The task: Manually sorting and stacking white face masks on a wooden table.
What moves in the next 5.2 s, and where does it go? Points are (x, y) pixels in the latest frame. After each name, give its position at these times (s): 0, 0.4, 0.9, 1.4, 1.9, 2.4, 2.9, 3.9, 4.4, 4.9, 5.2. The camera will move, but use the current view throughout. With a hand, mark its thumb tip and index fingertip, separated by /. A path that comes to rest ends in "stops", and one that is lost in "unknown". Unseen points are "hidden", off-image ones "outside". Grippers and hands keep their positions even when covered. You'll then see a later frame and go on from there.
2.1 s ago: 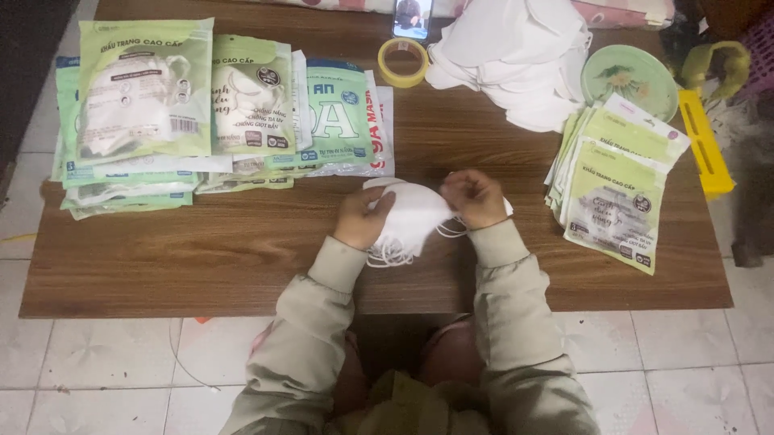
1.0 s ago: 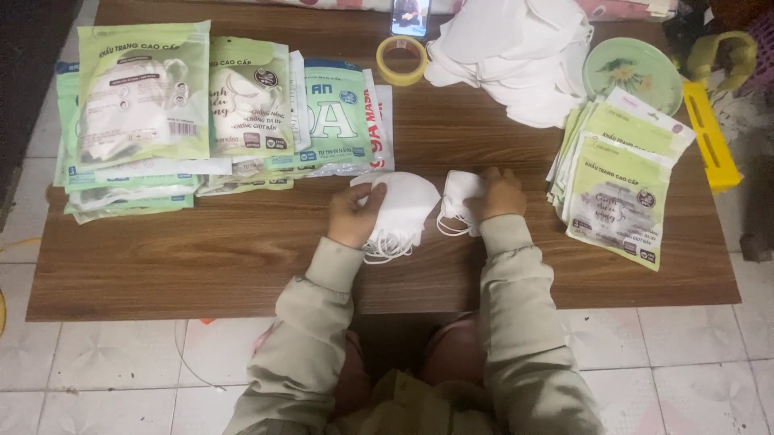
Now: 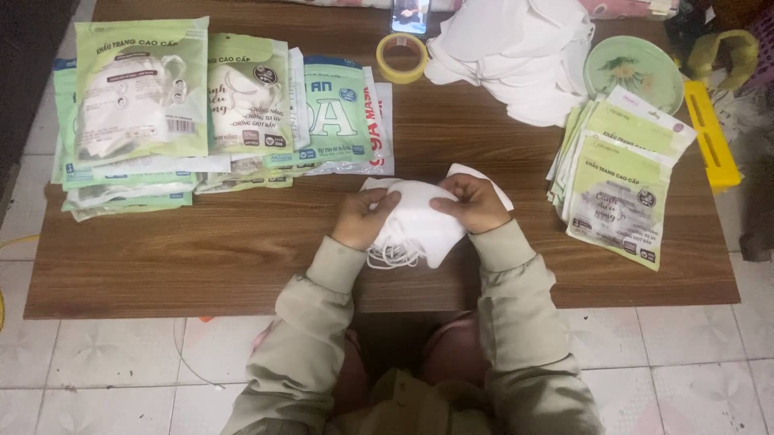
stack of white face masks: (397, 226) (397, 227) (402, 212) (402, 214) (399, 212) (396, 219) (396, 222) (392, 206) (401, 215) (352, 164) (362, 168)
white face mask: (481, 182) (481, 182) (467, 193) (466, 194) (467, 187) (414, 210) (412, 215) hidden hidden hidden hidden
white face mask: hidden hidden hidden hidden hidden (478, 186) (478, 186) (464, 177) (407, 213) hidden hidden
small stack of white face masks: hidden hidden hidden hidden hidden hidden hidden hidden hidden (391, 208) (428, 197)
left hand: (398, 195)/(399, 199) (400, 199)/(399, 199) (382, 189)/(384, 191) (385, 191)/(387, 192) (382, 189)/(382, 190) (384, 189)/(385, 192) (390, 195)/(388, 195) (380, 187)/(382, 187) (393, 195)/(392, 193) (315, 156)/(320, 144) (320, 161)/(310, 143)
right hand: (433, 203)/(439, 191) (424, 207)/(429, 195) (475, 200)/(489, 179) (472, 200)/(489, 180) (483, 181)/(493, 176) (427, 206)/(434, 183) (418, 214)/(426, 189) (474, 181)/(487, 169) (412, 212)/(423, 195) (360, 244)/(372, 222) (410, 226)/(417, 211)

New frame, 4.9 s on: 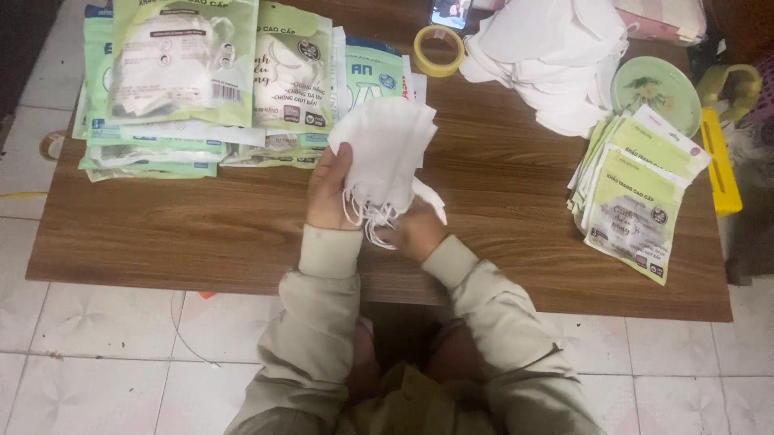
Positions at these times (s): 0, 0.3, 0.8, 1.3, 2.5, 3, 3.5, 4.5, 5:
stack of white face masks: (383, 155) (392, 160) (411, 194) (417, 198) (413, 192) (417, 214) (418, 208) (427, 217) (428, 214)
small stack of white face masks: (426, 201) (452, 193) (489, 199) (502, 194) hidden (584, 185) stops
white face mask: hidden hidden hidden hidden (473, 187) (432, 210) hidden hidden hidden
white face mask: hidden hidden hidden hidden hidden hidden (471, 191) (434, 203) (432, 204)
left hand: (348, 143)/(351, 132) (351, 149)/(341, 130) (396, 186)/(403, 172) (400, 196)/(407, 179) (406, 186)/(408, 171) (409, 189)/(409, 187) (403, 185)/(402, 185) (402, 179)/(406, 182) (409, 181)/(412, 185)
right hand: (374, 236)/(387, 215) (422, 221)/(429, 208) (487, 195)/(504, 177) (476, 197)/(498, 173) (499, 175)/(506, 171) (447, 191)/(452, 185) (474, 199)/(493, 174) (462, 183)/(466, 178) (452, 184)/(457, 180)

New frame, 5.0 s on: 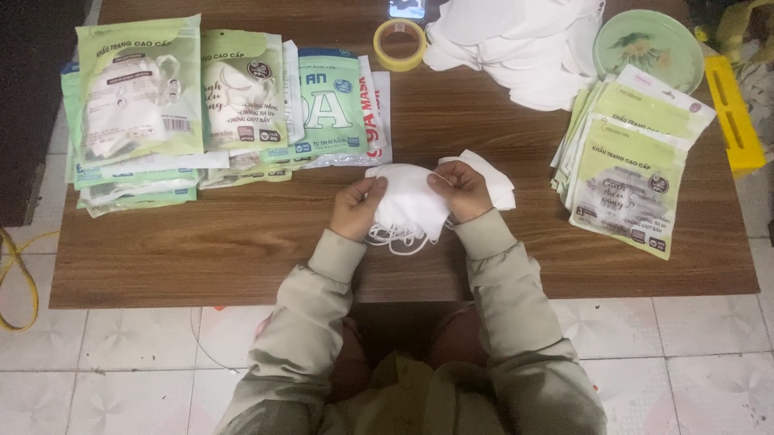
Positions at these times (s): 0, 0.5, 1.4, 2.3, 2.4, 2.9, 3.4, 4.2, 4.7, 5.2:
stack of white face masks: (405, 211) (402, 209) (400, 204) (399, 204) (398, 204) (392, 198) (400, 214) (401, 206) (400, 205) (393, 206)
white face mask: hidden hidden (463, 182) (462, 183) (462, 183) (460, 183) (416, 210) hidden hidden hidden
white face mask: hidden hidden hidden hidden hidden hidden hidden (462, 185) (464, 186) (439, 200)
right hand: (431, 177)/(437, 173) (427, 176)/(433, 173) (468, 188)/(482, 168) (471, 186)/(486, 165) (472, 186)/(485, 165) (477, 163)/(487, 156) (424, 190)/(432, 183) (466, 191)/(480, 168) (477, 176)/(486, 165) (453, 177)/(462, 160)

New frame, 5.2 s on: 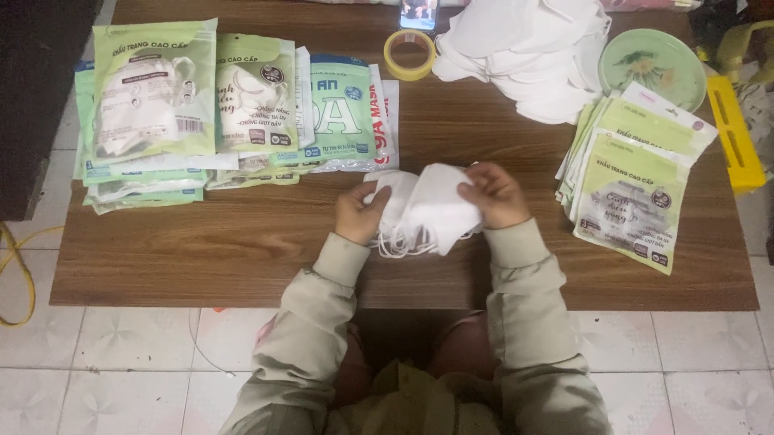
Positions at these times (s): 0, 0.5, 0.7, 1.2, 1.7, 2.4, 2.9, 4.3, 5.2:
stack of white face masks: (397, 211) (406, 220) (407, 220) (401, 215) (411, 224) (414, 222) (425, 230) (413, 211) (412, 207)
white face mask: (443, 207) (421, 215) (420, 216) hidden hidden hidden hidden hidden hidden
white face mask: hidden hidden hidden (441, 198) (423, 222) hidden hidden hidden hidden
white face mask: hidden hidden hidden hidden hidden (468, 189) (468, 188) (419, 206) hidden
left hand: (384, 188)/(385, 186) (386, 186)/(394, 194) (390, 185)/(398, 195) (377, 183)/(388, 189) (401, 196)/(399, 197) (397, 200)/(394, 196) (412, 209)/(410, 203) (388, 180)/(402, 182) (392, 183)/(391, 178)
right hand: (457, 184)/(467, 167) (431, 195)/(439, 183) (430, 196)/(437, 186) (466, 177)/(473, 167) (432, 199)/(436, 192) (471, 201)/(491, 179) (471, 201)/(489, 185) (426, 205)/(435, 179) (428, 182)/(436, 180)

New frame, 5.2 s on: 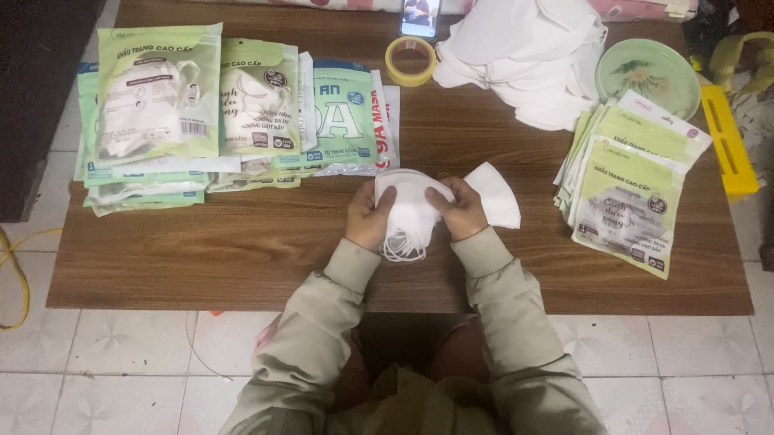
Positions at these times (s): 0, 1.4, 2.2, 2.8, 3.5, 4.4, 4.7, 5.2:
white face mask: hidden (474, 192) (473, 184) (419, 228) hidden hidden hidden hidden
white face mask: hidden hidden hidden (481, 190) (481, 190) (472, 199) (475, 179) (421, 215)
left hand: (391, 187)/(390, 181) (389, 192)/(397, 180) (387, 192)/(397, 179) (409, 197)/(405, 197) (388, 188)/(389, 188) (378, 183)/(384, 187) (375, 180)/(380, 185) (389, 186)/(397, 192)
right hand: (427, 186)/(434, 184) (479, 200)/(496, 175) (489, 185)/(500, 179) (418, 226)/(423, 196) (468, 188)/(473, 177) (495, 188)/(501, 185) (508, 168)/(512, 165) (436, 194)/(439, 189)

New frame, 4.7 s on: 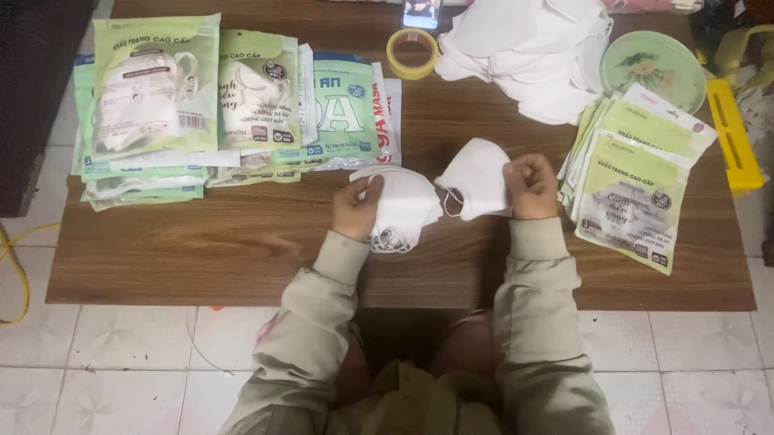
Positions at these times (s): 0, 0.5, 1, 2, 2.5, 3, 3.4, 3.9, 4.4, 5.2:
stack of white face masks: (402, 208) (405, 216) (409, 211) (409, 215) (365, 179) (372, 181) (402, 199) (412, 217) (417, 230) (422, 234)
white face mask: (476, 176) (420, 214) hidden hidden hidden hidden hidden hidden hidden hidden
white face mask: hidden (489, 181) (474, 183) (421, 211) hidden hidden hidden hidden hidden hidden
small stack of white face masks: hidden hidden hidden hidden (423, 208) (447, 201) (467, 198) (476, 202) (492, 204) (507, 196)
white face mask: hidden hidden hidden hidden hidden hidden hidden hidden (497, 201) (432, 229)
left hand: (375, 177)/(380, 182) (389, 183)/(397, 189) (383, 184)/(387, 185) (384, 179)/(392, 182) (342, 164)/(342, 158) (329, 161)/(331, 157) (369, 174)/(366, 171) (388, 191)/(386, 189) (400, 205)/(396, 202) (417, 203)/(418, 203)
right hand: (509, 165)/(514, 162) (436, 192)/(439, 186) (486, 183)/(500, 173) (427, 212)/(434, 183) (437, 198)/(446, 187) (413, 231)/(420, 213) (473, 204)/(480, 177) (484, 204)/(496, 172) (506, 199)/(516, 188) (436, 216)/(441, 211)

